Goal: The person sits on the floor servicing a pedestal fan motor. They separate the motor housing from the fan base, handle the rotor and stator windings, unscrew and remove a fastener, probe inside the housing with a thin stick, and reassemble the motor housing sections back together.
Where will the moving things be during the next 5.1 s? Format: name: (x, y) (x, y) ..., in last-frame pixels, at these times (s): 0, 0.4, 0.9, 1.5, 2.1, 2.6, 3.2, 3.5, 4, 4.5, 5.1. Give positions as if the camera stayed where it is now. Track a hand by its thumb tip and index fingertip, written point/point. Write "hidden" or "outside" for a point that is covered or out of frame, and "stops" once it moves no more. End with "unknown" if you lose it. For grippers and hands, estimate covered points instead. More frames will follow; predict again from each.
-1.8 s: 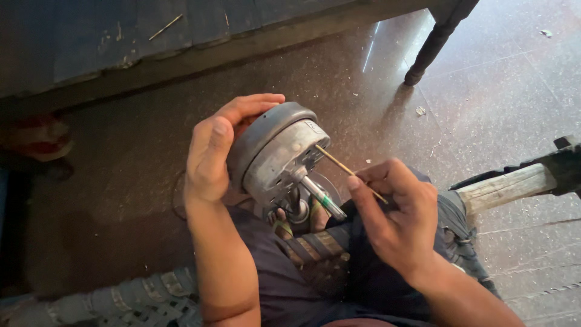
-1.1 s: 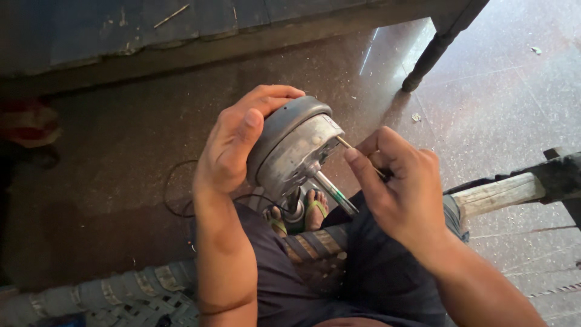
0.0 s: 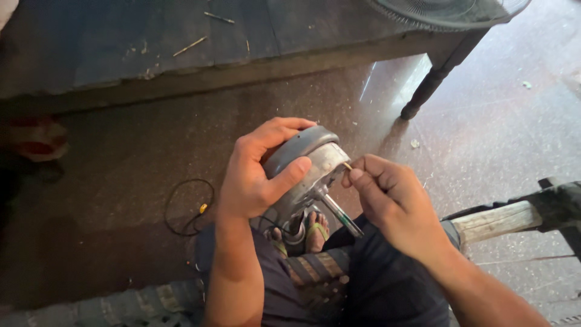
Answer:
fan motor with shaft and stator: (306, 170) (306, 166) (306, 170) (312, 165) (311, 160) stops
long thin brass bolt: (350, 168) (304, 208) (358, 177) (362, 189) (359, 194) (355, 179) (365, 185) (366, 183) (368, 189) (373, 183) (370, 184)
left hand: (307, 164)/(309, 144) (308, 165)/(311, 143) (307, 189)/(313, 141) (324, 208)/(316, 147) (326, 208)/(317, 141) (319, 207)/(314, 139) (315, 193)/(313, 138) (316, 193)/(314, 134) (327, 205)/(316, 134) (321, 204)/(313, 134) (304, 201)/(312, 133)
right hand: (357, 173)/(350, 189) (313, 217)/(307, 209) (363, 185)/(355, 194) (369, 200)/(362, 199) (363, 199)/(355, 201) (359, 185)/(351, 191) (331, 224)/(355, 166) (290, 217)/(355, 156) (287, 223)/(361, 153) stops

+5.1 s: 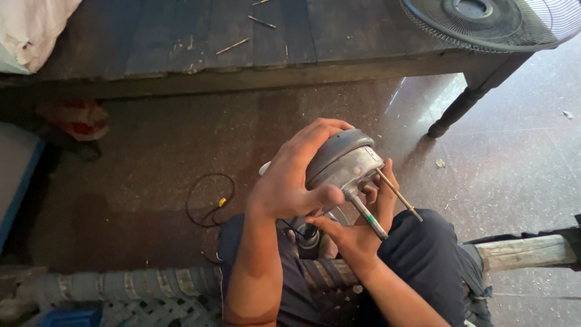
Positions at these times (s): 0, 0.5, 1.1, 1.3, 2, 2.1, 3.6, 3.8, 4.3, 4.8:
fan motor with shaft and stator: (343, 164) (342, 168) (343, 169) (341, 170) (340, 170) (336, 169) (308, 146) (309, 145) (322, 156) (322, 157)
long thin brass bolt: (399, 194) (402, 195) (403, 195) (401, 196) (397, 193) (399, 194) (265, 170) (258, 163) (266, 156) (265, 162)
left hand: (341, 200)/(349, 139) (316, 167)/(348, 139) (317, 169)/(347, 139) (326, 175)/(345, 139) (335, 192)/(294, 159) (337, 193)/(299, 162) (277, 88)/(303, 104) (295, 84)/(317, 106) (325, 91)/(348, 122) (317, 90)/(341, 111)
right hand: (311, 224)/(390, 161) (309, 222)/(389, 155) (302, 215)/(382, 154) (303, 217)/(381, 157) (402, 135)/(373, 124) (381, 123)/(351, 130) (343, 176)/(339, 151) (338, 187)/(337, 155) (365, 211)/(366, 172) (322, 210)/(349, 102)

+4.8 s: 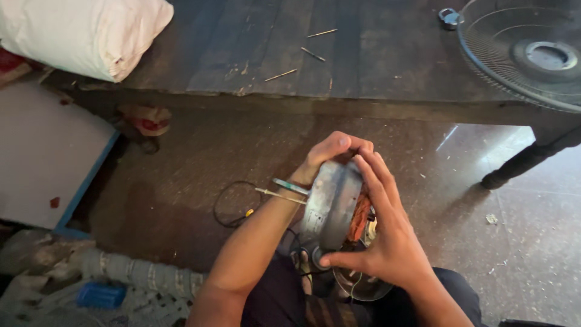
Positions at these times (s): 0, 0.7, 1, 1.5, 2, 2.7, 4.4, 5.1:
fan motor with shaft and stator: (334, 204) (335, 204) (334, 204) (337, 204) (333, 204) (334, 206) (324, 207) (346, 202)
long thin brass bolt: (281, 196) (279, 195) (279, 195) (287, 188) (287, 195) (297, 199) hidden hidden
left hand: (342, 137)/(365, 159) (259, 189)/(260, 185) (259, 187)/(262, 185) (257, 177)/(274, 181) (270, 187)/(284, 188) (289, 198)/(301, 195) (177, 260)/(171, 256) (325, 168)/(334, 152)
right hand: (323, 258)/(366, 158) (319, 254)/(352, 160) (318, 253)/(352, 162) (320, 251)/(353, 161) (319, 253)/(352, 162) (317, 259)/(354, 154) (317, 237)/(311, 170) (343, 259)/(377, 157)

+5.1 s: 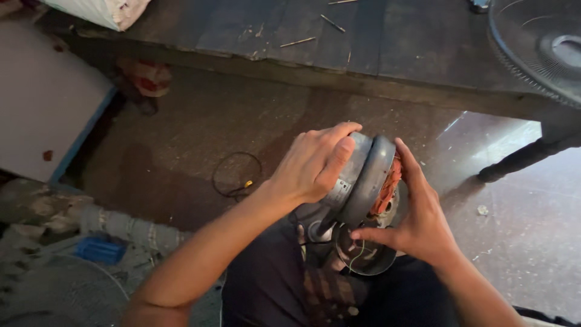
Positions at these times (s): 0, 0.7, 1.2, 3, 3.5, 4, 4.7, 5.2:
fan motor with shaft and stator: (363, 179) (359, 181) (363, 179) (366, 181) (341, 201) (366, 176) (352, 179) (359, 178)
long thin brass bolt: hidden (153, 273) (153, 273) (153, 273) (153, 273) (175, 242) (218, 177) (305, 158)
left hand: (348, 142)/(356, 127) (342, 132)/(340, 122) (324, 200)/(322, 185) (365, 233)/(325, 193) (369, 232)/(333, 196) (163, 245)/(162, 243) (202, 182)/(201, 175) (294, 154)/(296, 149)
right hand: (353, 234)/(400, 137) (391, 220)/(406, 110) (365, 141)/(354, 142) (360, 118)/(363, 143) unknown

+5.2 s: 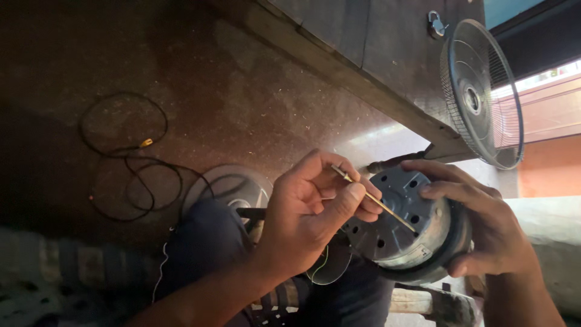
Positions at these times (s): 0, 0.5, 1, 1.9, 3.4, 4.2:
fan motor with shaft and stator: (409, 223) (415, 228) (412, 233) (408, 230) (334, 186) (326, 181)
long thin brass bolt: (374, 199) (365, 217) (372, 197) (320, 182) hidden hidden
silver rear motor cover: (375, 243) (375, 243) (375, 243) (375, 243) (377, 233) (396, 240)
left hand: (356, 188)/(355, 179) (348, 210)/(345, 202) (354, 186)/(355, 180) (299, 190)/(304, 189) (314, 217)/(308, 170) (301, 206)/(298, 172)
right hand: (457, 275)/(424, 192) (437, 275)/(412, 189) (429, 253)/(405, 178) (420, 242)/(404, 182) (382, 281)/(383, 206) (385, 288)/(415, 199)

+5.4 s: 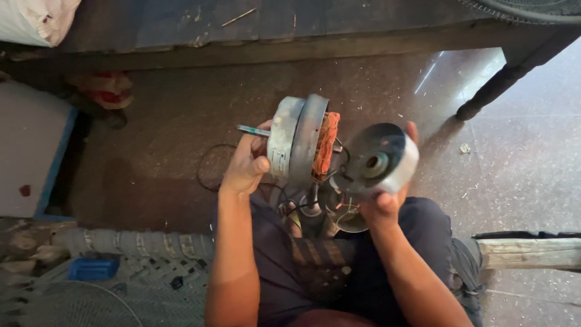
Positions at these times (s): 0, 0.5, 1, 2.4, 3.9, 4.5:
fan motor with shaft and stator: (301, 141) (305, 142) (310, 143) (307, 143) (302, 140) (280, 140)
silver rear motor cover: (379, 162) (352, 160) (347, 156) (337, 149) (334, 144) (327, 147)
left hand: (261, 165)/(280, 120) (266, 165)/(285, 120) (272, 167)/(292, 120) (268, 168)/(289, 119) (269, 172)/(283, 118) (254, 170)/(270, 121)
right hand: (383, 198)/(409, 124) (341, 195)/(368, 107) (335, 193)/(363, 104) (324, 186)/(352, 95) (320, 183)/(347, 95) (318, 200)/(345, 93)

